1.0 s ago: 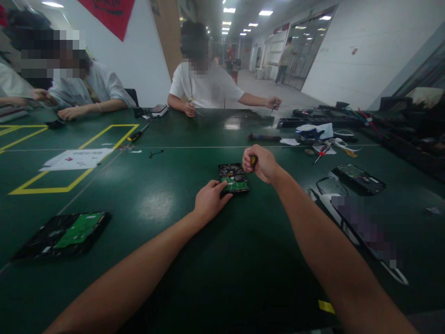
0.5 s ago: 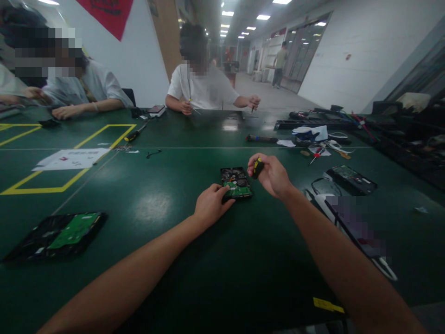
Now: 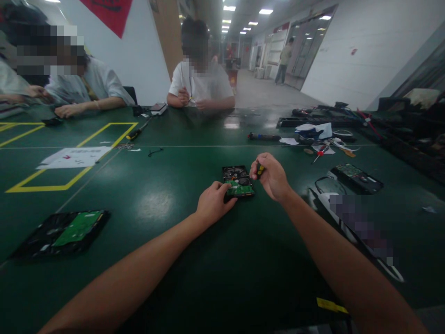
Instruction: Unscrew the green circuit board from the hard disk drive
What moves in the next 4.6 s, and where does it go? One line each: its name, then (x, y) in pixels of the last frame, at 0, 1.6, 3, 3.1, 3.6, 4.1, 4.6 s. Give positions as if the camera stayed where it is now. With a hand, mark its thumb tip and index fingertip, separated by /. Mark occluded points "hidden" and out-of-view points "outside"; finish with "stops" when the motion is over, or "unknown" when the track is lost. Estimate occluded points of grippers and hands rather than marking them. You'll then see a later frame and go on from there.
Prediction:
black and yellow screwdriver: (259, 171) hidden (274, 171) (274, 172) (264, 167) (267, 167) (268, 170)

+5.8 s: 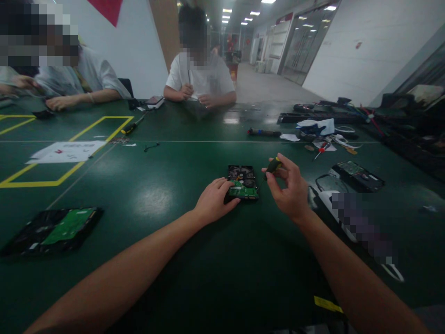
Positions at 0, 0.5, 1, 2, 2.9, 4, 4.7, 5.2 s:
left hand: (238, 199)/(235, 185) (238, 199)/(234, 185) (237, 198)/(233, 186) (238, 199)/(234, 186) (239, 199)/(233, 185) (226, 185)/(227, 188) (233, 189)/(234, 183) (239, 200)/(239, 186)

